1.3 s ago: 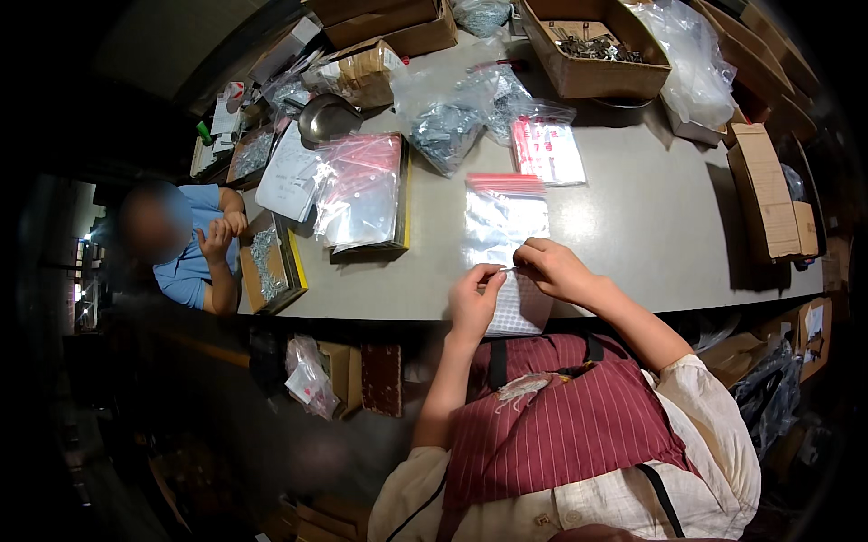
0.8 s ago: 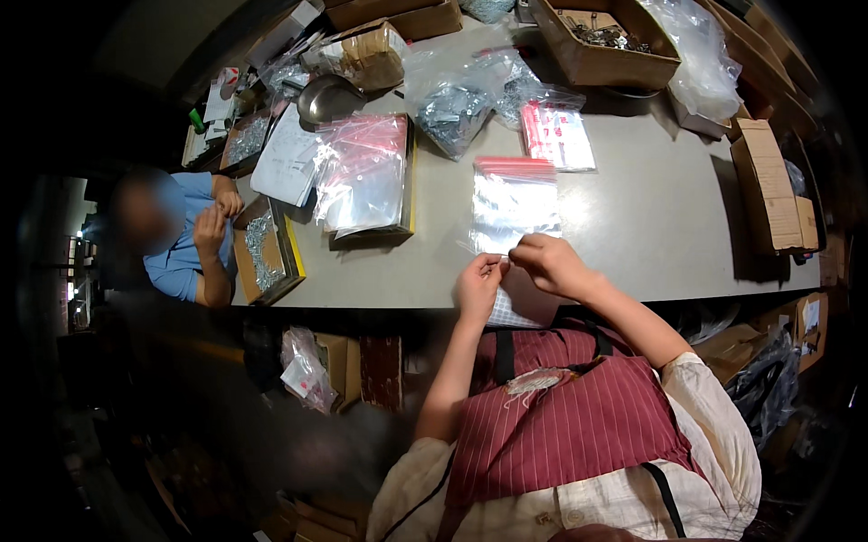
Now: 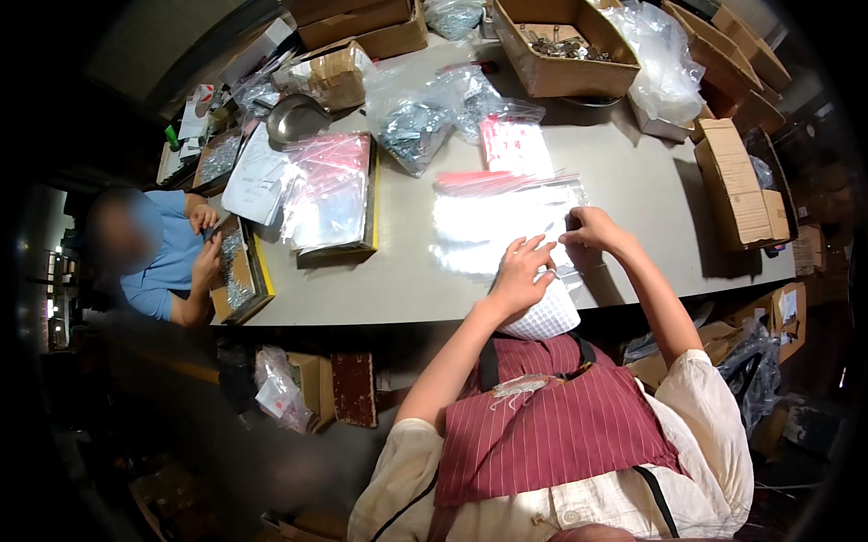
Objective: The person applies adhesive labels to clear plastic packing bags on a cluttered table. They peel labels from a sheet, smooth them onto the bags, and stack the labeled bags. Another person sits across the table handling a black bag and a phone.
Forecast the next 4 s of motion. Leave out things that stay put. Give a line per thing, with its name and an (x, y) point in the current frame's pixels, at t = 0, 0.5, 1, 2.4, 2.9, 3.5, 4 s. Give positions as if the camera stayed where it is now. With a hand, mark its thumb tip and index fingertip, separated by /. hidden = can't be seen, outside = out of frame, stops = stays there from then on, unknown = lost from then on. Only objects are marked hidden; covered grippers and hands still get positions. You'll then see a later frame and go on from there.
white sheet of small round labels: (541, 308) (595, 302) (615, 300) (602, 277) (606, 273) (625, 289) (622, 290)
clear red-strip zip bag: (548, 230) (623, 214) (631, 180) stops
clear red-strip zip bag: hidden hidden (579, 226) (578, 205) (578, 205) (587, 209) (602, 211)
left hand: (549, 276)/(550, 265) (611, 273)/(612, 267) (622, 273)/(621, 268) (578, 245)/(571, 240) (580, 243)/(576, 241) (620, 255)/(616, 251) (618, 258)/(615, 255)
right hand: (562, 239)/(574, 229) (615, 218)/(622, 211) (588, 217)/(587, 203) (593, 244)/(587, 230) (597, 230)/(593, 217) (600, 202)/(602, 201) (572, 212)/(577, 199)

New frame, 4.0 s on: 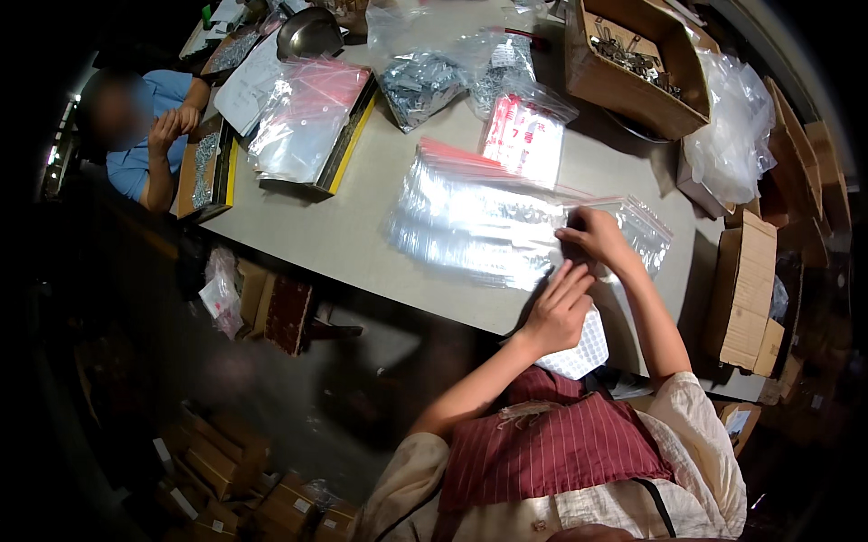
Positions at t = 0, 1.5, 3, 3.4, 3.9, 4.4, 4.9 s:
white sheet of small round labels: (571, 340) (516, 306) (512, 315) (503, 321) (515, 314) (519, 322) (515, 310)
clear red-strip zip bag: (593, 247) (621, 262) stops
clear red-strip zip bag: hidden (560, 235) (560, 235) (560, 235) (581, 249) (590, 248) (590, 248)
clear red-strip zip bag: hidden hidden hidden hidden hidden (527, 230) (551, 231)
left hand: (584, 306)/(581, 301) (490, 277)/(489, 261) (498, 281)/(491, 274) (486, 280)/(483, 276) (505, 278)/(503, 271) (514, 286)/(513, 277) (502, 271)/(499, 268)
right hand: (560, 233)/(573, 221) (525, 291)/(519, 263) (529, 289)/(522, 272) (508, 264)/(509, 254) (558, 243)/(566, 238) (527, 230)/(529, 211) (525, 282)/(519, 258)

